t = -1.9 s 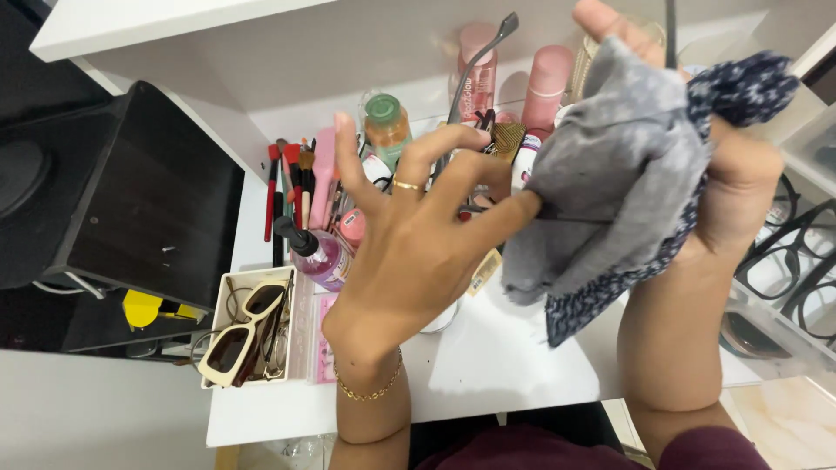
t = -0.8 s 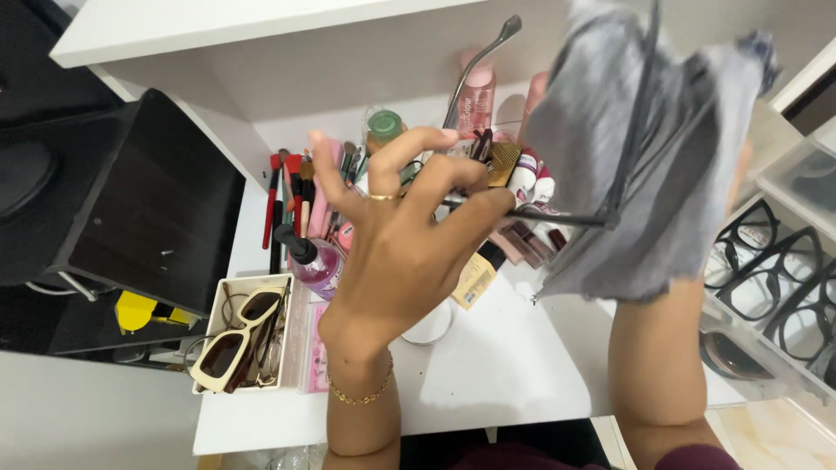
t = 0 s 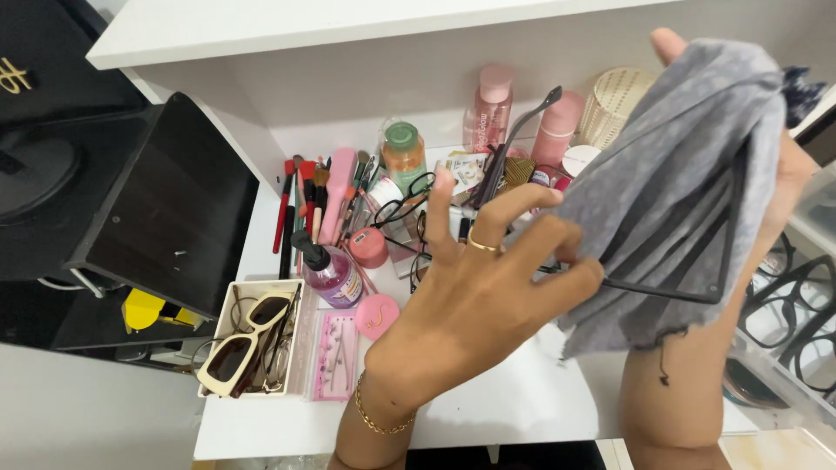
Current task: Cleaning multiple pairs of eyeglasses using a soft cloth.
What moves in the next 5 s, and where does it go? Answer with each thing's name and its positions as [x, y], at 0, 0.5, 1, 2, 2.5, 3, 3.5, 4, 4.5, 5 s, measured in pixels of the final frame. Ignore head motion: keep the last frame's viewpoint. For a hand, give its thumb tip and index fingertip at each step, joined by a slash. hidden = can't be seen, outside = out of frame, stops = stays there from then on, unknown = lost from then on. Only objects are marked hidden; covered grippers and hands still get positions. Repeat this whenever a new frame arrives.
translucent grey eyeglasses: [611, 281] [571, 238] [567, 230] [511, 210] [550, 271] [564, 241] [559, 202] [578, 282] [586, 239] [547, 188]
navy and grey floral cloth: [673, 196] [651, 168] [631, 230] [577, 236] [547, 270] stops
left hand: [561, 275]/[574, 283] [525, 233]/[548, 232] [521, 233]/[542, 238] [469, 197]/[473, 193] [518, 228]/[534, 234] [538, 225]/[533, 210] [534, 196]/[526, 182] [538, 275]/[534, 256] [562, 251]/[545, 223] [572, 209]/[534, 207]
right hand: [746, 126]/[692, 106] [722, 89]/[659, 87] [699, 169]/[611, 60] [551, 196]/[526, 164] [612, 107]/[593, 89] [629, 129]/[632, 115] [566, 191]/[563, 162] [703, 154]/[701, 117] [542, 190]/[542, 162] [591, 259]/[579, 228]

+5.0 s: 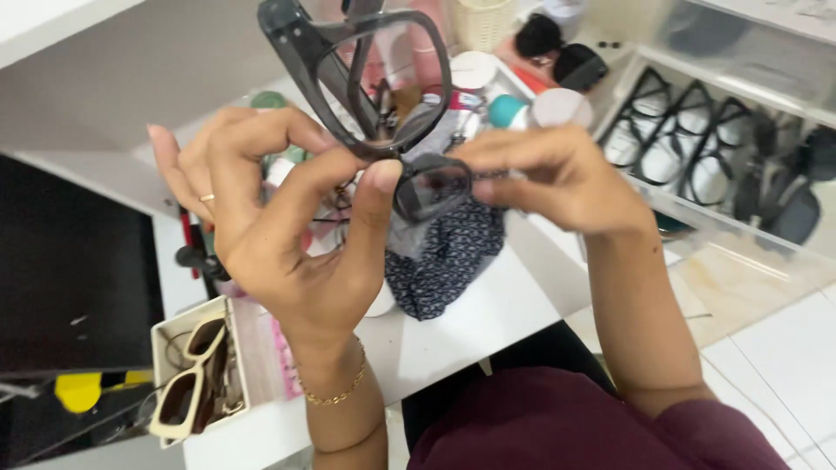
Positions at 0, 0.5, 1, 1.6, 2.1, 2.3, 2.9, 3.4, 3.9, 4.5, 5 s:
translucent grey eyeglasses: [396, 144] [706, 152] [806, 150] [813, 167] [814, 173] [803, 182] hidden hidden hidden hidden hidden
navy and grey floral cloth: [441, 242] [441, 242] [441, 242] [441, 242] [441, 242] [441, 242] [441, 242] [493, 208] [539, 186] [483, 248] [557, 298]
left hand: [407, 161]/[371, 172] [706, 143]/[673, 142] [802, 133]/[760, 137] [831, 126]/[796, 130] [830, 140]/[790, 143] [834, 139]/[795, 148] outside/[803, 126] [600, 150]/[571, 109] [524, 149]/[532, 147] [609, 221]/[580, 187] [479, 276]/[470, 285]
right hand: [482, 196]/[456, 170] [793, 359]/[691, 234] outside/[814, 234] outside outside outside outside/[826, 206] [600, 278]/[579, 223] [531, 251]/[517, 236] [608, 217]/[587, 194] [720, 245]/[646, 215]

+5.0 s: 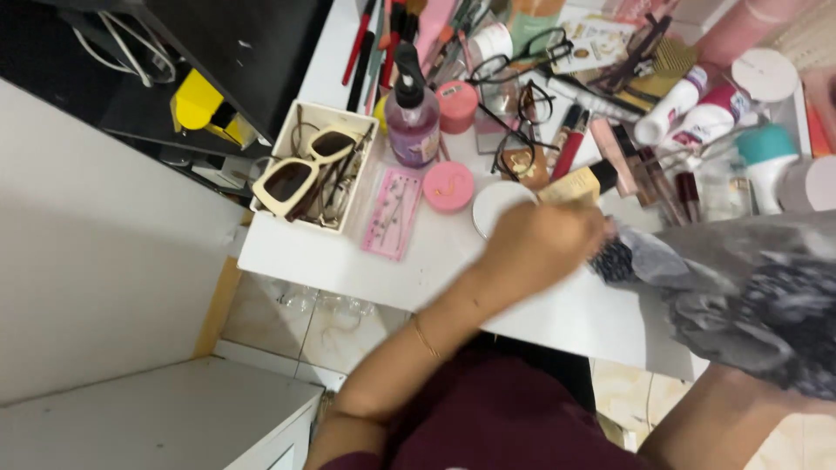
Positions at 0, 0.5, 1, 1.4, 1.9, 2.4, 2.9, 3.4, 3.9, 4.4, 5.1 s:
navy and grey floral cloth: [738, 294] [744, 331] [751, 314] [764, 299] [783, 182] outside outside outside [764, 168] [765, 180] [745, 141]
black-framed eyeglasses: [520, 57] [520, 57] [549, 8] outside hidden hidden hidden hidden hidden hidden hidden
left hand: [604, 230]/[584, 233] [508, 38]/[510, 35] [498, 24]/[500, 25] [559, 10]/outside outside outside outside outside outside outside outside
right hand: outside/[831, 287] outside outside/[818, 389] [821, 284]/[797, 254] outside outside outside outside outside [778, 11]/outside [776, 11]/outside

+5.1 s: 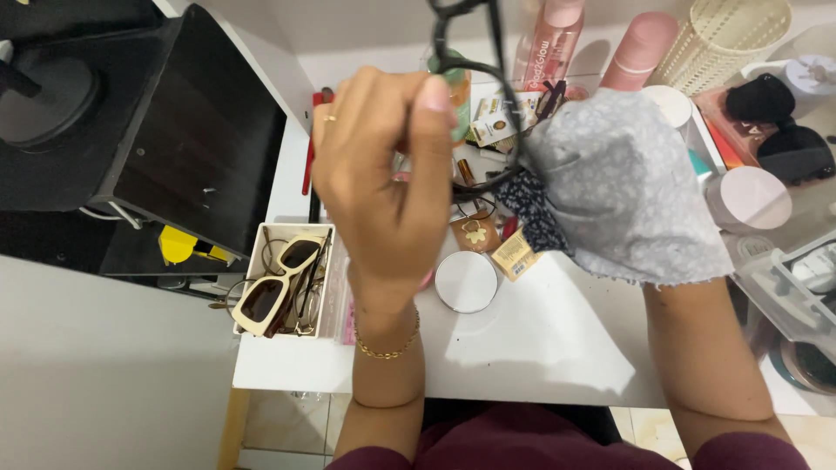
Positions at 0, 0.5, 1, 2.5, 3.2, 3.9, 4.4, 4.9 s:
navy and grey floral cloth: [614, 189] [614, 215] [609, 195] [731, 196] [708, 174] [694, 161] [660, 161] [659, 147]
black-framed eyeglasses: [473, 72] [523, 82] [337, 92] [556, 212] [587, 244] [502, 139] [561, 178] [545, 196]
left hand: [431, 85]/[442, 121] [481, 94]/[479, 118] [320, 105]/[345, 154] [526, 206]/[521, 199] [545, 242]/[542, 219] [472, 135]/[469, 148] [541, 170]/[533, 168] [516, 188]/[504, 184]
right hand: [558, 129]/[565, 73] [559, 171]/[554, 143] [537, 173]/[531, 159] [722, 151]/[717, 124] unknown

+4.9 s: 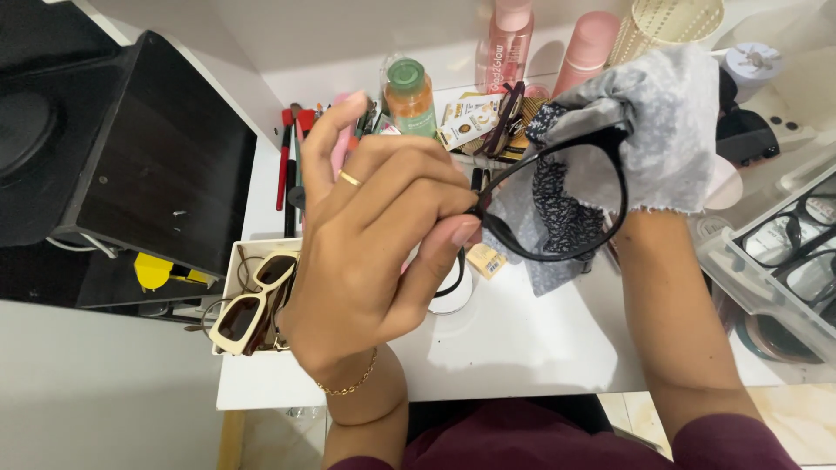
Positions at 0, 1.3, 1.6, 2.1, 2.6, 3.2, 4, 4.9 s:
navy and grey floral cloth: [620, 157] [598, 190] [632, 153] [652, 156] [586, 169] [584, 170] [601, 170] [666, 197]
black-framed eyeglasses: [509, 215] [550, 102] [554, 112] [547, 116] [557, 101] [549, 98] [553, 90] [532, 160]
left hand: [473, 216]/[461, 213] [515, 132]/[494, 119] [545, 147]/[530, 131] [532, 147]/[516, 142] [542, 130]/[534, 115] [545, 118]/[547, 101] [538, 111]/[545, 92] [517, 184]/[509, 183]
right hand: [589, 62]/[596, 62] [616, 95]/[615, 75] [614, 112]/[611, 83] [608, 109]/[610, 78] [570, 128]/[557, 86] [570, 139]/[572, 97] [603, 140]/[569, 82] [577, 232]/[564, 203]

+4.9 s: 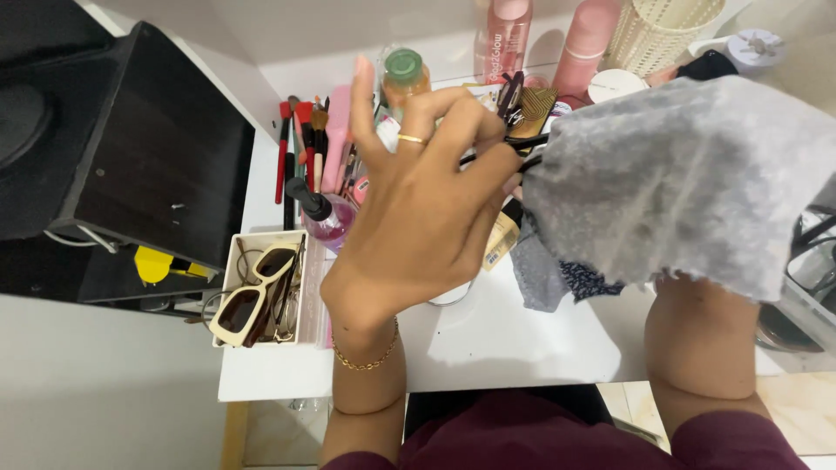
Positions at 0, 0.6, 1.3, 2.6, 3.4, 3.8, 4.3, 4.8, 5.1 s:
navy and grey floral cloth: [666, 189] [662, 180] [662, 159] [631, 246] [570, 210] [543, 229] [537, 205] [585, 279] [507, 255]
black-framed eyeglasses: [529, 154] [528, 145] [512, 133] [587, 90] [528, 86] [534, 92] [450, 48] [418, 93] [420, 131]
left hand: [510, 179]/[502, 179] [492, 176]/[488, 178] [481, 175]/[467, 180] [557, 112]/[558, 110] [508, 134]/[495, 150] [515, 133]/[508, 137] [438, 107]/[433, 96] [443, 128]/[423, 119] [448, 166]/[428, 144]
right hand: [577, 226]/[563, 197] [601, 272]/[592, 245] [586, 204]/[580, 170] [701, 206]/[649, 112] [590, 170]/[605, 181] [539, 222]/[549, 214] [566, 187]/[571, 188] [609, 261]/[578, 190] [513, 263]/[496, 235]

